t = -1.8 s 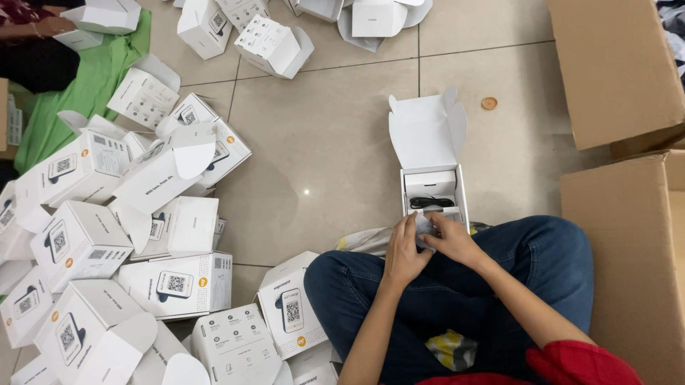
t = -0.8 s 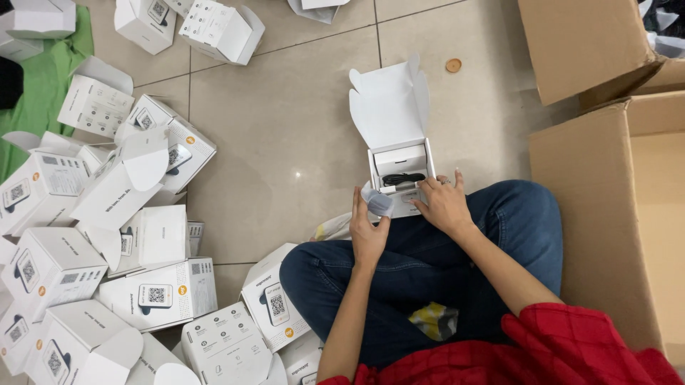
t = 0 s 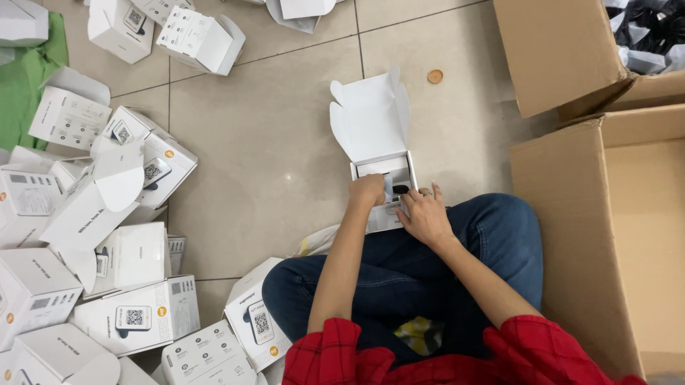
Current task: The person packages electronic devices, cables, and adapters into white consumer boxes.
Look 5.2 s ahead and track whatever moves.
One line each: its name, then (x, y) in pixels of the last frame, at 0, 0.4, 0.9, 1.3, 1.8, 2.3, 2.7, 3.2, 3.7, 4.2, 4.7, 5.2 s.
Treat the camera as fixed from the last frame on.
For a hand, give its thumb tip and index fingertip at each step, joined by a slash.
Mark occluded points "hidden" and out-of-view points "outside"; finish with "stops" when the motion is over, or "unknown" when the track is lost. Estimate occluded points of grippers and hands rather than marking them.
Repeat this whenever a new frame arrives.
left hand: (382, 201)/(379, 188) (378, 190)/(382, 180) (383, 190)/(385, 173) (381, 187)/(379, 174) (383, 185)/(382, 176) (381, 185)/(381, 173) (381, 186)/(373, 173) (387, 188)/(375, 172) (380, 204)/(382, 199) (378, 178)/(377, 178) (391, 219)/(375, 179) (387, 211)/(364, 183)
right hand: (397, 210)/(406, 199) (398, 208)/(404, 197) (399, 208)/(404, 197) (402, 209)/(405, 198) (403, 207)/(404, 199) (403, 205)/(404, 196) (404, 205)/(404, 194) (406, 202)/(405, 195) (403, 206)/(402, 180) (401, 214)/(397, 184) (403, 210)/(395, 186) (402, 210)/(417, 170)

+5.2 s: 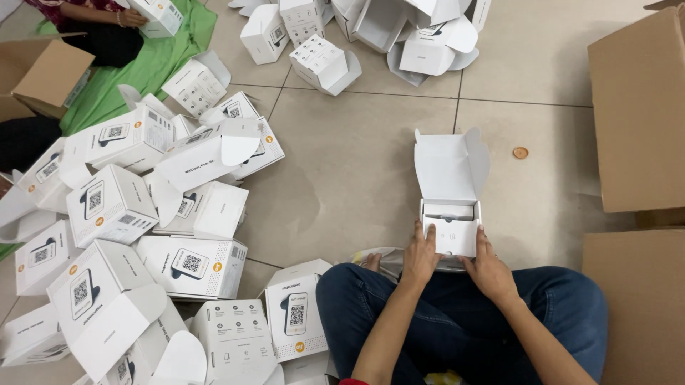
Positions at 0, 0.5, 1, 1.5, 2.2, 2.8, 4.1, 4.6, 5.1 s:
left hand: (443, 254)/(430, 222) (442, 251)/(418, 215) (439, 246)/(426, 213) (434, 245)/(421, 212) (434, 245)/(422, 217) (431, 238)/(420, 211) (441, 241)/(424, 216) (443, 201)/(422, 180) (439, 242)/(423, 216)
right hand: (460, 257)/(486, 226) (465, 254)/(482, 224) (472, 248)/(487, 217) (474, 248)/(481, 219) (470, 249)/(476, 226) (464, 247)/(481, 217) (457, 252)/(469, 217) stops

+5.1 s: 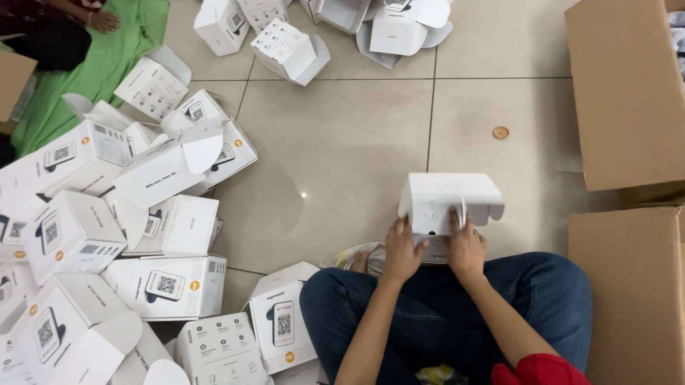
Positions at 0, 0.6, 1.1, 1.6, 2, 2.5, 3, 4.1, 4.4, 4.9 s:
white product box with QR code picture: (441, 216) (437, 209) (437, 212) (433, 212) (434, 208) (432, 213) (428, 214) (425, 208) (430, 205) (430, 216)
left hand: (426, 235)/(408, 209) (424, 224)/(407, 217) (421, 226)/(405, 212) (410, 235)/(404, 221) (375, 220)/(378, 218) (425, 226)/(400, 207) (431, 240)/(410, 230) (425, 238)/(394, 225) (424, 237)/(402, 231) (408, 229)/(410, 235)
right hand: (444, 240)/(455, 211) (460, 230)/(489, 215) (456, 227)/(473, 211) (458, 235)/(461, 230) (492, 224)/(494, 213) (457, 223)/(467, 208) (453, 232)/(458, 229) (440, 238)/(455, 226) (449, 236)/(463, 226) (458, 226)/(460, 235)

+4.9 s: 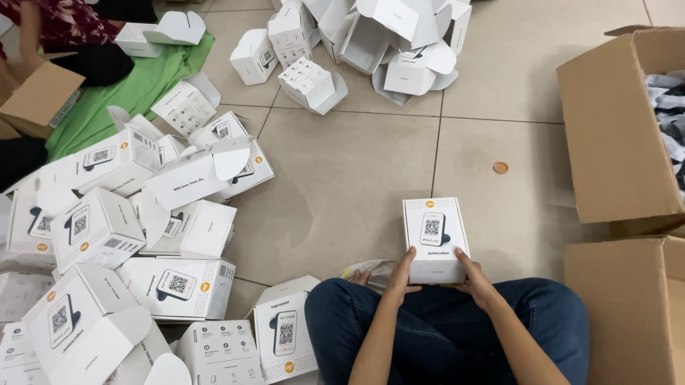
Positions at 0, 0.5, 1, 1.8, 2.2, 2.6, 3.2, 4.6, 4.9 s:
white product box with QR code picture: (435, 238) (434, 243) (448, 236) outside outside outside hidden hidden hidden
white product box with QR code picture: (197, 174) (197, 174) (197, 174) (197, 174) (197, 174) (197, 174) (197, 174) (213, 172) (314, 185)
left hand: (413, 249)/(415, 258) (410, 248)/(415, 258) (415, 249)/(423, 252) outside outside outside outside/(585, 378) (231, 168)/(227, 189) (299, 195)/(306, 195)
right hand: (461, 249)/(462, 260) (456, 253)/(454, 259) (469, 263)/(465, 263) outside outside outside (598, 309)/(612, 297) (364, 291)/(377, 259) (361, 292)/(369, 260)

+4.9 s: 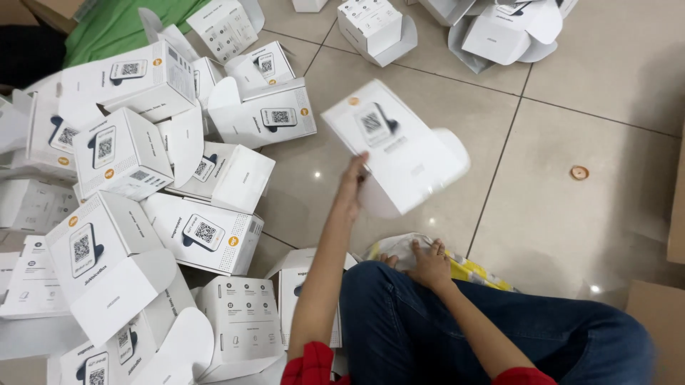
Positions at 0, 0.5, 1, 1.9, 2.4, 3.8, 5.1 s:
white product box with QR code picture: (387, 147) (449, 238) (470, 234) (492, 246) (474, 250) (474, 249) (498, 246)
left hand: (363, 156)/(364, 156) (438, 256)/(416, 228) (446, 280)/(466, 260) (521, 195)/(520, 179) (479, 263)/(480, 224) (476, 274)/(469, 261) outside
right hand: (404, 272)/(417, 239) (444, 297)/(448, 284) (459, 290)/(474, 275) (449, 292)/(473, 268) (442, 294)/(467, 280) (448, 293)/(464, 287) outside

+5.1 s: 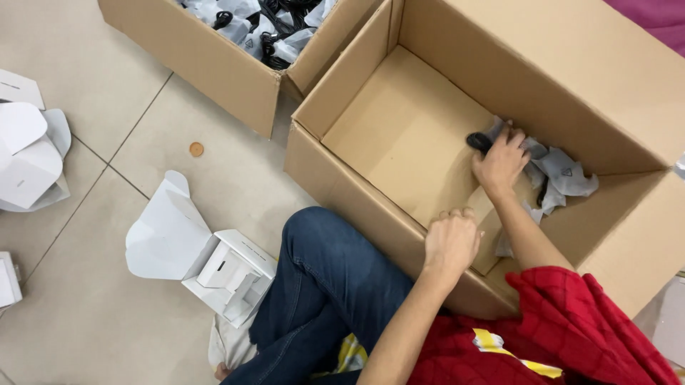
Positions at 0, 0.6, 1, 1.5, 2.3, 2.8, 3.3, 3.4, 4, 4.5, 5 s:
coiled black cable: (481, 143) (434, 168) (297, 232) (175, 357) (189, 337) stops
adapter in translucent wrapper: (499, 130) (439, 157) (283, 217) (278, 266) (269, 272) (260, 290) (222, 311) (232, 298) (226, 299) (226, 310) (222, 318)
left hand: (480, 234)/(464, 221) (469, 232)/(467, 226) (291, 282)/(266, 267) (191, 363)/(175, 359) (240, 310)/(215, 308) (261, 308)/(233, 302) (232, 307)/(215, 318) (243, 303)/(223, 314) (257, 302)/(212, 308) (243, 309)/(205, 312) (229, 311)/(215, 311)
right hand: (472, 155)/(506, 125) (424, 161)/(434, 153) (296, 228)/(283, 199) (258, 247)/(255, 251) (249, 260)/(246, 257) (246, 265)/(251, 268) (230, 278)/(230, 260) (230, 289)/(227, 269) (245, 310)/(206, 280) (234, 314)/(210, 275) (253, 290)/(241, 267)

